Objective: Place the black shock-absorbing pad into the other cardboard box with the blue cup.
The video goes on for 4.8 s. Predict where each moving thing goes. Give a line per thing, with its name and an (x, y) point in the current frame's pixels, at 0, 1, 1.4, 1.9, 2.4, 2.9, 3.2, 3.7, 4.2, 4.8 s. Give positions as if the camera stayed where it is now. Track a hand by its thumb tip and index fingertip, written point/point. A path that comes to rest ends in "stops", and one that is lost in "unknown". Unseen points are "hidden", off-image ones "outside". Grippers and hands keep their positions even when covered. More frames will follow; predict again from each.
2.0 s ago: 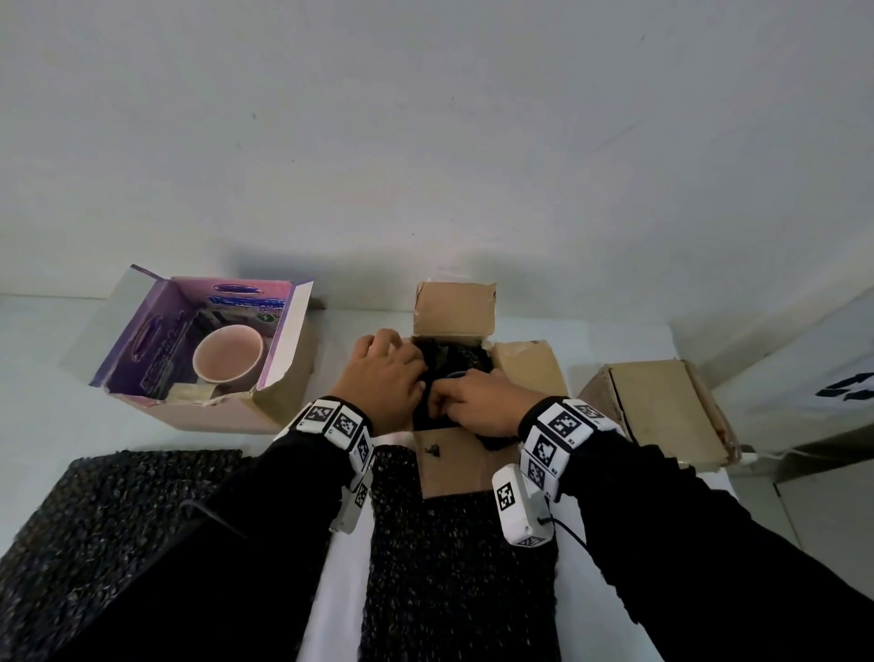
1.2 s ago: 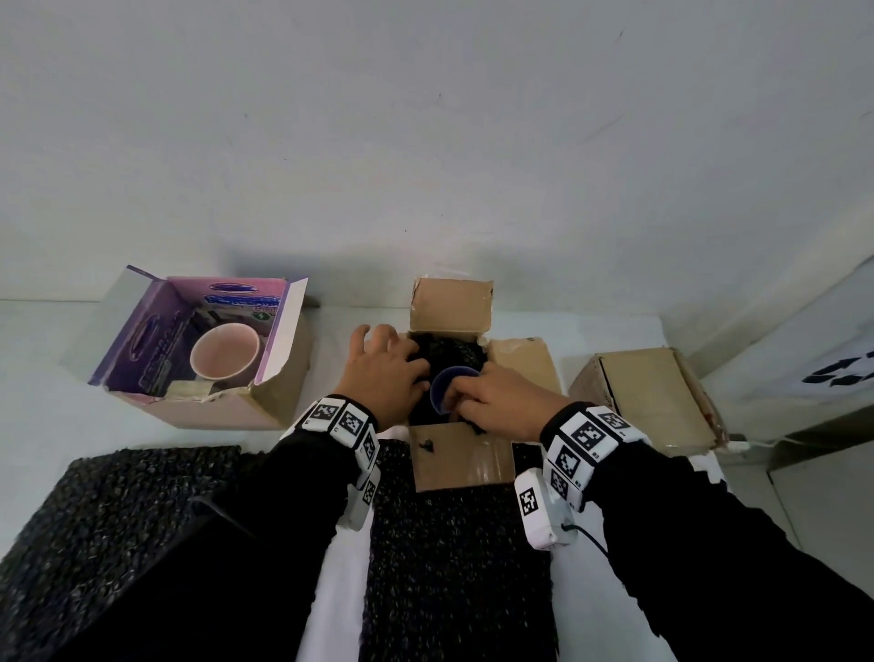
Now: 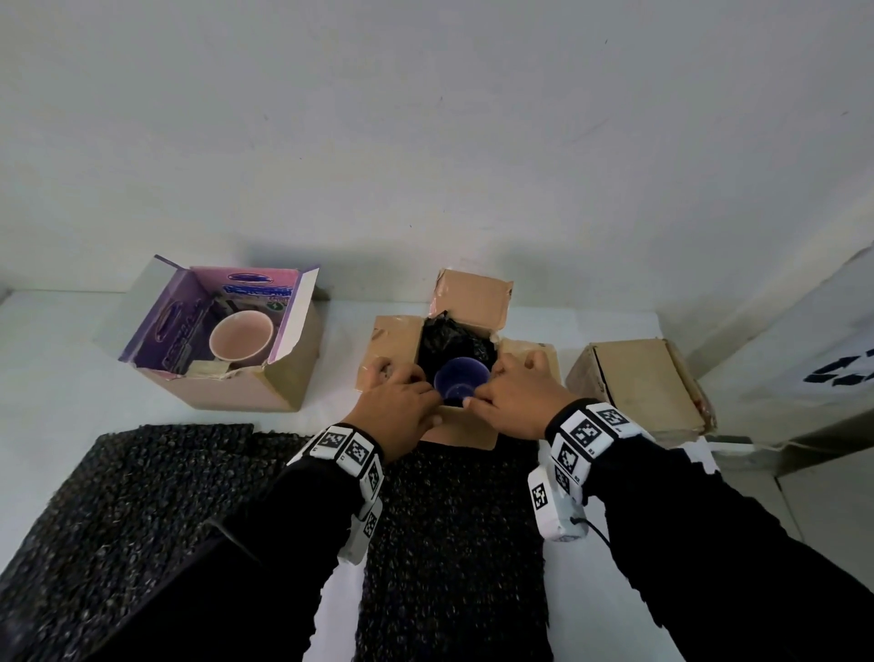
black bubble wrap pad: (453, 546) (453, 546) (453, 546) (453, 546) (453, 546) (453, 546) (462, 573) (470, 519) (465, 466) (468, 403)
left hand: (440, 414)/(441, 400) (433, 393)/(427, 363) (436, 396)/(422, 375) (442, 413)/(416, 386) (436, 399)/(417, 390) (424, 510)/(415, 477) (434, 548)/(408, 470) (417, 475)/(418, 454) (433, 505)/(427, 460) (423, 428)/(430, 413)
right hand: (467, 395)/(479, 408) (454, 342)/(437, 331) (441, 365)/(424, 351) (458, 361)/(439, 346) (491, 373)/(469, 359) (480, 527)/(494, 472) (474, 497)/(488, 500) (519, 473)/(527, 427) (490, 449)/(486, 442) (506, 429)/(492, 412)

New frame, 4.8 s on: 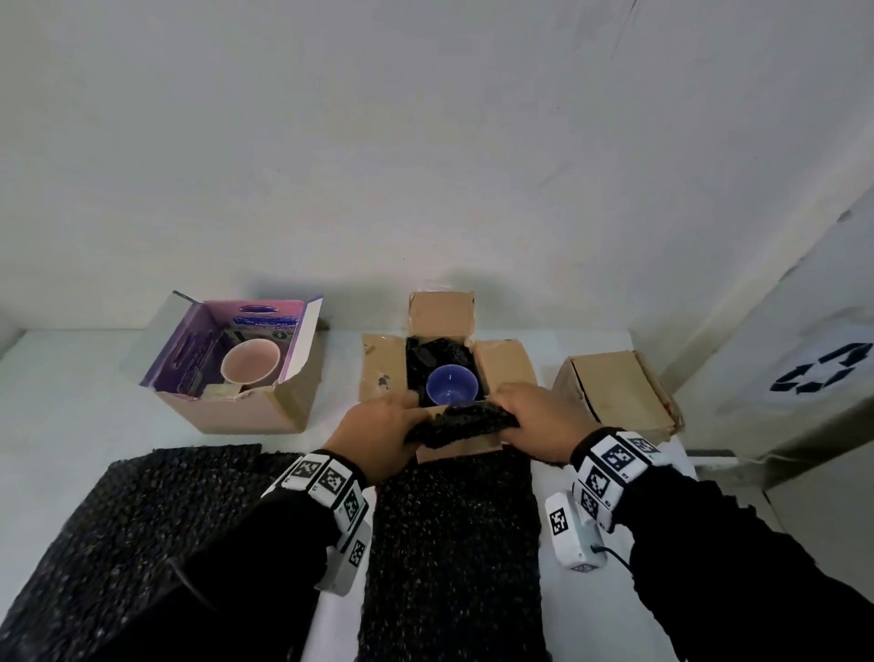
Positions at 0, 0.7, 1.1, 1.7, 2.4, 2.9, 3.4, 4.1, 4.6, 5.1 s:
black bubble wrap pad: (462, 422) (467, 404) (470, 412) (475, 405) (474, 402) hidden hidden hidden hidden hidden
left hand: (422, 434)/(428, 421) (449, 411)/(450, 400) (458, 394)/(435, 409) (464, 391)/(427, 409) (447, 391)/(430, 403) (431, 395)/(434, 387) (437, 396)/(451, 396) (453, 407)/(452, 392) (451, 415)/(444, 404) (433, 364)/(431, 351)
right hand: (496, 431)/(484, 418) (481, 365)/(467, 372) (477, 397)/(486, 394) (478, 379)/(474, 373) (483, 353)/(479, 356) (476, 371)/(469, 365) (479, 399)/(467, 395) (485, 390)/(465, 402) (488, 391)/(459, 408) (477, 365)/(454, 350)

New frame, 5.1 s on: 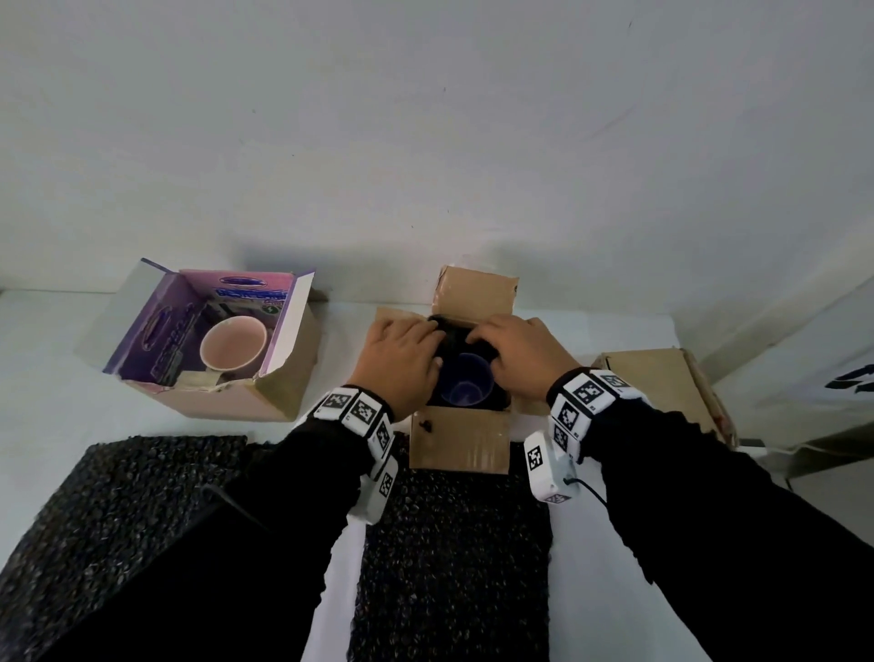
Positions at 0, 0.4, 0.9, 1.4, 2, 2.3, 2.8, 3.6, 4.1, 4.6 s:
black bubble wrap pad: (453, 557) (453, 557) (453, 557) (453, 557) (469, 580) (479, 532) (459, 462) (462, 436) (468, 364) (455, 372)
left hand: (442, 359)/(441, 339) (445, 358)/(438, 358) (457, 388)/(442, 372) (437, 547)/(426, 489) (438, 585)/(413, 479) (438, 533)/(418, 503) (384, 453)/(359, 379) (436, 448)/(423, 431) (422, 380)/(426, 366) (431, 376)/(436, 371)
right hand: (493, 360)/(468, 340) (472, 371)/(456, 346) (502, 381)/(481, 368) (514, 528)/(525, 496) (503, 545)/(496, 547) (486, 508)/(489, 485) (482, 447)/(476, 439) (492, 445)/(478, 433) (506, 381)/(489, 366) (479, 379)/(471, 385)

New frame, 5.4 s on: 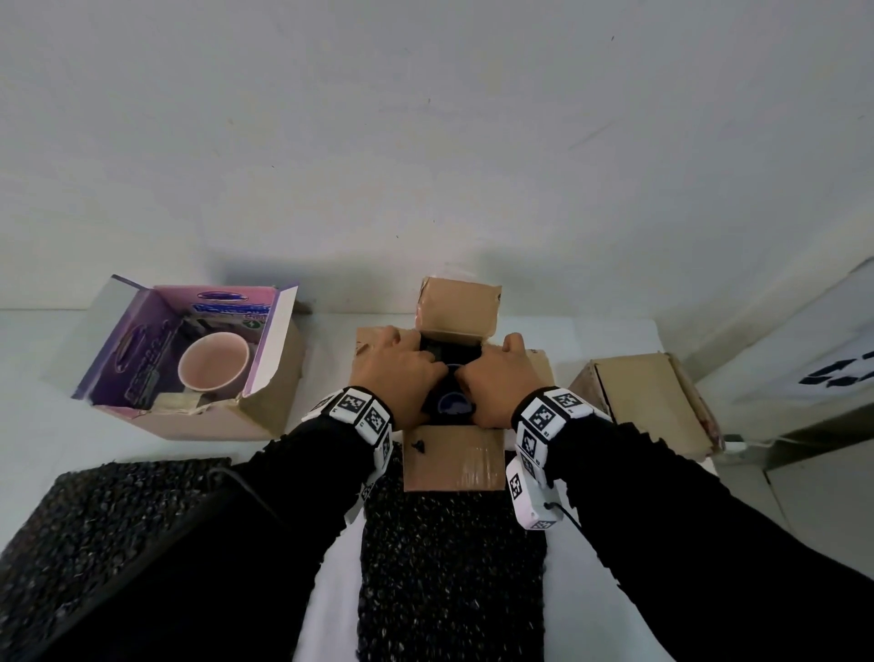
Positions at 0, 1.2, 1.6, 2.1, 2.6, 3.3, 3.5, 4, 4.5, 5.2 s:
black bubble wrap pad: (448, 382) (425, 384) (426, 388) (432, 382) (428, 377) (472, 383) (475, 371) (474, 366) (479, 375) hidden
left hand: (435, 407)/(433, 380) (399, 399)/(406, 386) (400, 403)/(401, 395) (404, 402)/(419, 370) (411, 409)/(405, 402) (432, 435)/(429, 412) (431, 433)/(427, 415) (429, 427)/(419, 418) (422, 425)/(424, 416) (419, 416)/(406, 412)
right hand: (467, 401)/(472, 395) (446, 398)/(408, 390) (442, 402)/(413, 386) (451, 390)/(421, 382) (484, 389)/(473, 396) (484, 372)/(476, 373) (493, 383)/(486, 387) (484, 395)/(488, 402) (503, 392)/(496, 389) (501, 415)/(448, 408)

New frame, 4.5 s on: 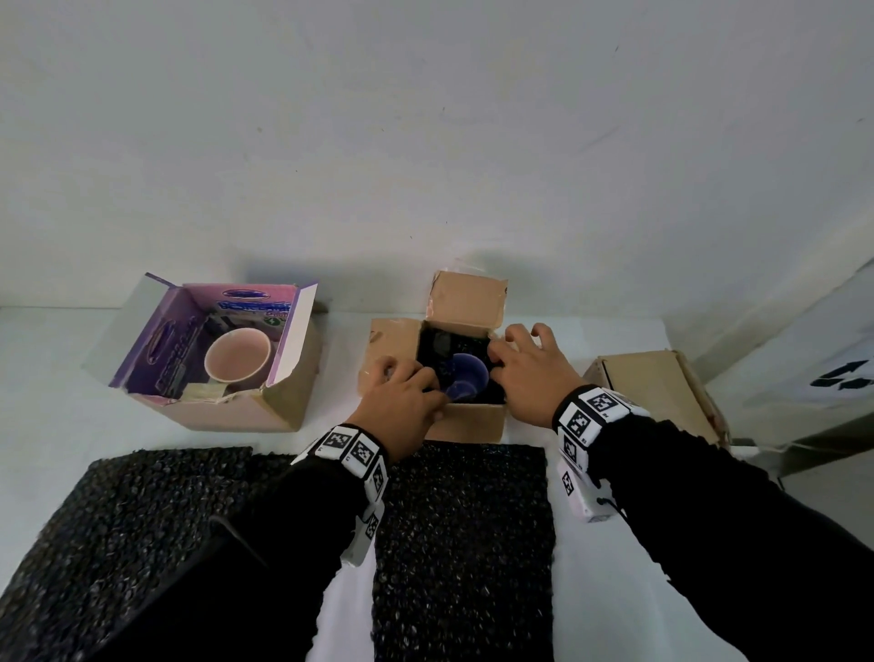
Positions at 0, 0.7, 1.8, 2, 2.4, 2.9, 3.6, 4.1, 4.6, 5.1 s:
left hand: (435, 417)/(436, 409) (432, 407)/(418, 404) (426, 423)/(412, 398) (430, 416)/(416, 393) (428, 423)/(427, 390) (436, 414)/(425, 387) (436, 425)/(422, 402) (456, 398)/(426, 397) (426, 368)/(423, 326) (429, 372)/(427, 348)
right hand: (512, 386)/(506, 384) (511, 407)/(459, 400) (451, 363)/(426, 357) (448, 371)/(417, 365) (479, 368)/(449, 362) (466, 375)/(436, 346) (491, 373)/(494, 362) (499, 367)/(484, 351) (471, 379)/(464, 340) (475, 379)/(462, 350)

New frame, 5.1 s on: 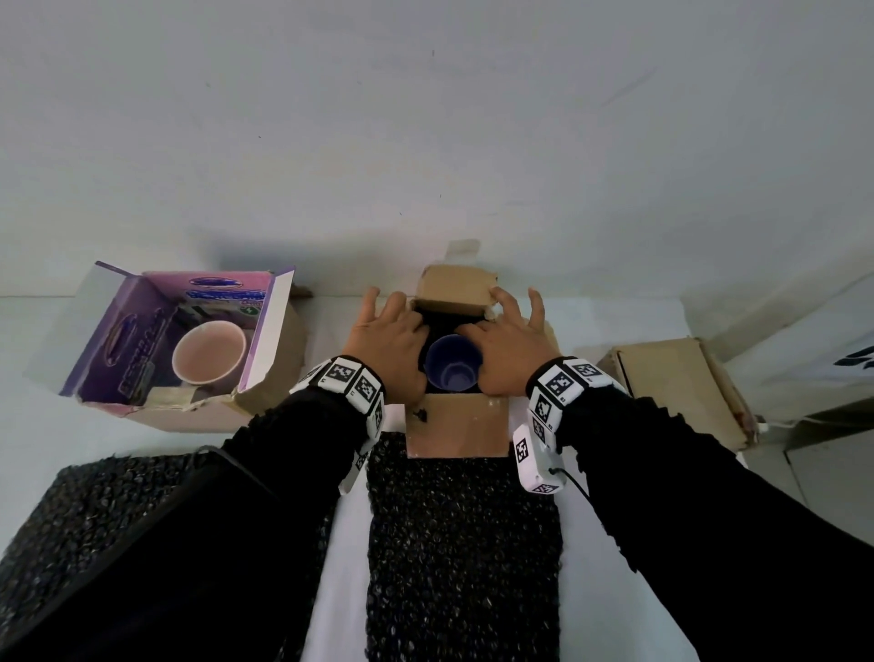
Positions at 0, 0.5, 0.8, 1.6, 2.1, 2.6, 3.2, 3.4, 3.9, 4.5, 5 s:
open brown cardboard box with blue cup: (456, 362) (455, 447) stops
black bubble wrap pad: (464, 557) (464, 557) (468, 582) (469, 542) (464, 279) (445, 307) (448, 300) (446, 298) (445, 301) (450, 328) (448, 332)
left hand: (424, 368)/(422, 338) (435, 399)/(436, 389) (416, 495)/(428, 472) (414, 500)/(407, 461) (349, 280)/(365, 239) (412, 401)/(404, 389) (412, 378)/(424, 363) (404, 396)/(419, 389) (420, 409)/(420, 406) (420, 436)/(422, 424) (395, 464)/(405, 459)
right hand: (476, 373)/(461, 340) (520, 386)/(510, 363) (506, 481)/(518, 451) (485, 485)/(482, 469) (582, 261)/(564, 212) (512, 385)/(485, 374) (475, 373)/(480, 368) (498, 385)/(482, 375) (482, 407)/(476, 395) (488, 435)/(480, 425) (500, 458)/(496, 452)

